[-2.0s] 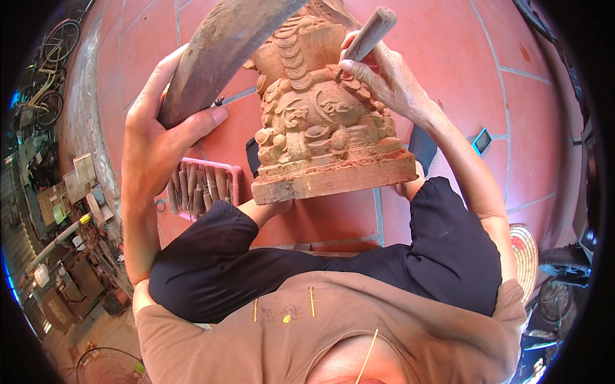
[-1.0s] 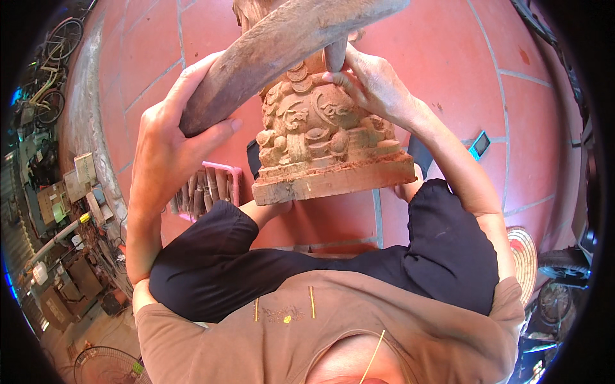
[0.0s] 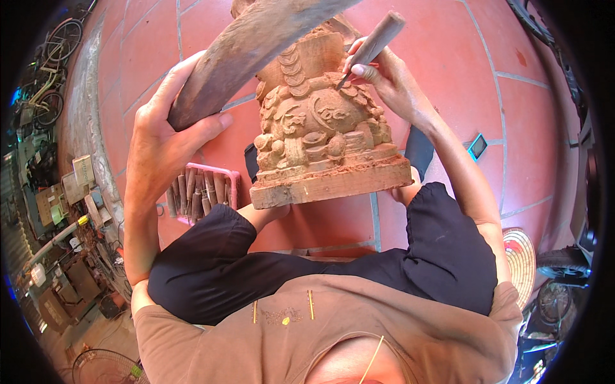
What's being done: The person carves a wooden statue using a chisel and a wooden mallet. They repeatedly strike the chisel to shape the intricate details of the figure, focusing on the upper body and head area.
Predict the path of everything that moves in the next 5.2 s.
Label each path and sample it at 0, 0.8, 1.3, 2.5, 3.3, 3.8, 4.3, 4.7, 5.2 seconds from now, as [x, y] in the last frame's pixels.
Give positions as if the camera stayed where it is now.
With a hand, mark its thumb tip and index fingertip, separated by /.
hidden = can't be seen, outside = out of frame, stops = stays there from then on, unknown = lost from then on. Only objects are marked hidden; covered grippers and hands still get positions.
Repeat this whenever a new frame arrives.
long flat wooden mallet: [250, 44] [260, 47] [250, 50] [285, 52] [297, 52] [262, 50] [235, 54] [250, 54] [279, 65]
wooden-handled chisel: [370, 50] [341, 56] [381, 52] [371, 58] [359, 64] [382, 65] [358, 62] [356, 72] [343, 76]
left hand: [218, 116]/[206, 56] [231, 123]/[221, 52] [229, 115]/[215, 58] [236, 126]/[229, 61] [247, 128]/[237, 59] [227, 122]/[216, 58] [224, 120]/[208, 68] [232, 124]/[217, 63] [224, 144]/[218, 65]
right hand: [355, 66]/[351, 53] [338, 76]/[334, 60] [368, 64]/[363, 52] [357, 78]/[359, 64] [348, 81]/[350, 67] [366, 83]/[364, 64] [340, 76]/[344, 63] [330, 88]/[338, 70] [322, 93]/[329, 78]

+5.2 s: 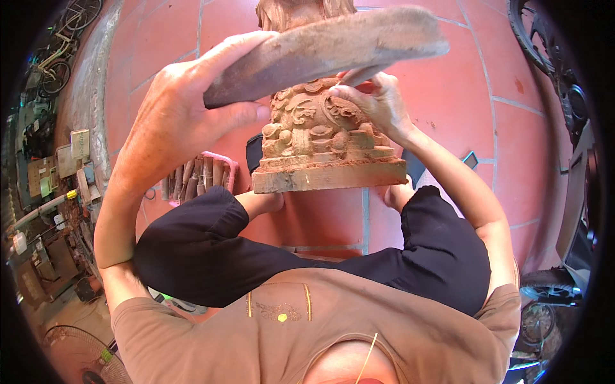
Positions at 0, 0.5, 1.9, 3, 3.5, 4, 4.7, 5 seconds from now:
long flat wooden mallet: [312, 52] [292, 63] [293, 57] [319, 58] [334, 74] [311, 66] [312, 80] [314, 78]
wooden-handled chisel: [356, 78] [354, 70] [376, 79] [360, 76] [358, 77] [372, 79] [371, 83] [366, 81]
left hand: [250, 111]/[261, 41] [252, 116]/[250, 56] [258, 110]/[257, 38] [281, 111]/[285, 31] [290, 112]/[307, 41] [273, 119]/[274, 38] [280, 139]/[284, 32] [281, 137]/[281, 33]
right hand: [335, 90]/[343, 79] [336, 77]/[345, 72] [353, 79]/[354, 76] [341, 80]/[347, 76] [339, 81]/[345, 78] [347, 79]/[349, 76] [349, 84]/[351, 81] [344, 85]/[347, 81]

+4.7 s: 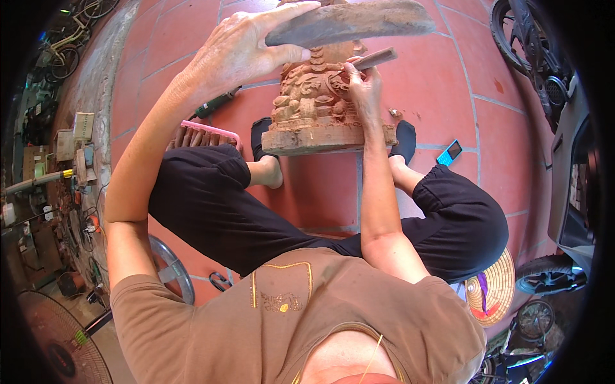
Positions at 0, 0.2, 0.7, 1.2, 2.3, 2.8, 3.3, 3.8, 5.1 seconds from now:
long flat wooden mallet: [329, 24] [329, 25] [339, 35] [336, 37] [326, 24] [343, 25] [314, 26] [321, 26] [336, 31]
left hand: [307, 55]/[315, 1] [306, 56]/[312, 2] [307, 56]/[320, 13] [305, 63]/[314, 21] [296, 54]/[306, 10] [310, 54]/[324, 9] [291, 53]/[294, 15] [294, 55]/[300, 13] [311, 57]/[318, 14]

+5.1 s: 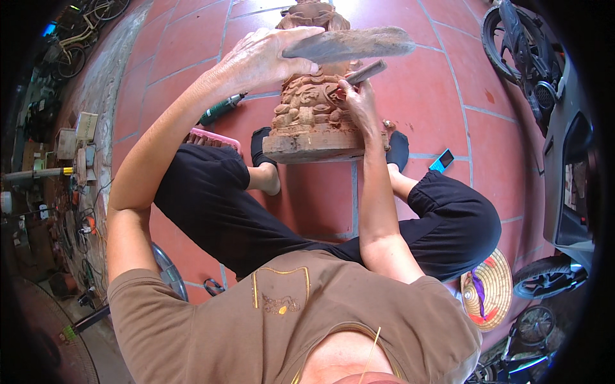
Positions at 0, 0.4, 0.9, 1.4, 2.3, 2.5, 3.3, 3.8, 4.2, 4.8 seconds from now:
long flat wooden mallet: [334, 45] [337, 56] [331, 57] [331, 40] [326, 49] [326, 38] [343, 38] [325, 50] [270, 38] [273, 20]
wooden-handled chisel: [357, 78] [354, 79] [363, 81] [360, 78] [364, 80] [361, 79] [352, 75] [359, 82] [386, 81] [362, 66]
left hand: [312, 68]/[318, 30] [314, 74]/[322, 37] [308, 75]/[314, 39] [311, 64]/[317, 25] [305, 68]/[316, 30] [304, 62]/[310, 23] [317, 63]/[323, 25] [303, 72]/[306, 39] [299, 28]/[299, 10] [296, 42]/[290, 18]
right hand: [341, 80]/[347, 76] [340, 80]/[345, 77] [347, 81]/[350, 77] [344, 82]/[348, 76] [349, 83]/[351, 78] [346, 84]/[349, 79] [339, 83]/[343, 76] [345, 86]/[347, 80] [371, 84]/[373, 78] [350, 72]/[354, 66]

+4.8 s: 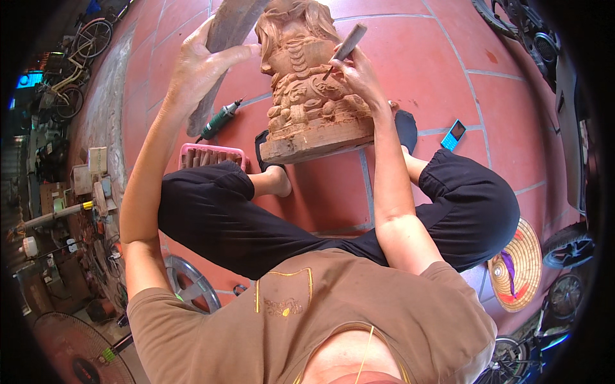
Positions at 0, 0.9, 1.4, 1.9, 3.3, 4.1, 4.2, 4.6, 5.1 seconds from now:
long flat wooden mallet: [227, 34] [227, 41] [247, 34] [251, 32] [256, 35] [254, 32] [264, 34] [254, 34] [280, 33]
wooden-handled chisel: [344, 51] [324, 50] [319, 46] [311, 49] [318, 51] [311, 53] [311, 53] [343, 46] [326, 51]
left hand: [255, 49]/[246, 25] [244, 67]/[235, 40] [256, 61]/[244, 34] [261, 56]/[247, 29] [258, 65]/[246, 37] [267, 54]/[257, 29] [269, 60]/[258, 36] [257, 63]/[244, 40] [282, 65]/[266, 38]
right hand: [332, 60]/[336, 53] [308, 59]/[319, 54] [308, 59]/[318, 51] [303, 64]/[305, 51] [309, 62]/[316, 53] [305, 66]/[308, 54] [305, 65]/[308, 51] [329, 55]/[336, 51] [316, 57]/[324, 50]

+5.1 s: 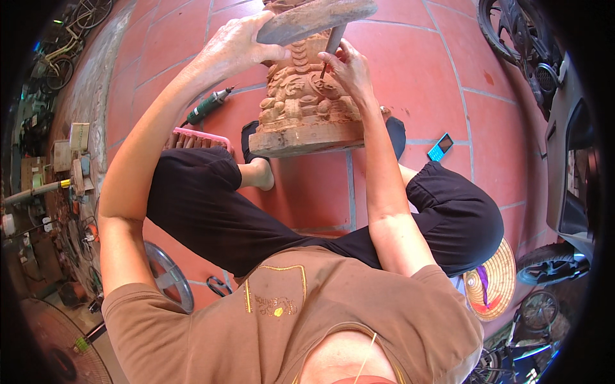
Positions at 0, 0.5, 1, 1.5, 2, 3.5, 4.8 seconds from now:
long flat wooden mallet: [292, 24] [286, 16] [288, 23] [277, 16] [286, 11] [283, 17] [243, 40]
wooden-handled chisel: [331, 49] [325, 48] [323, 51] [344, 45] [336, 50] [342, 52] [356, 50]
left hand: [290, 57]/[276, 26] [291, 45]/[279, 12] [284, 50]/[276, 18] [275, 45]/[265, 15] [299, 34]/outside [284, 47]/[275, 9] [269, 51]/[270, 8]
right hand: [320, 54]/[328, 48] [313, 58]/[323, 50] [312, 60]/[322, 49] [330, 50]/[339, 49] [322, 55]/[333, 52] [327, 58]/[339, 53] [343, 53]/[352, 51]

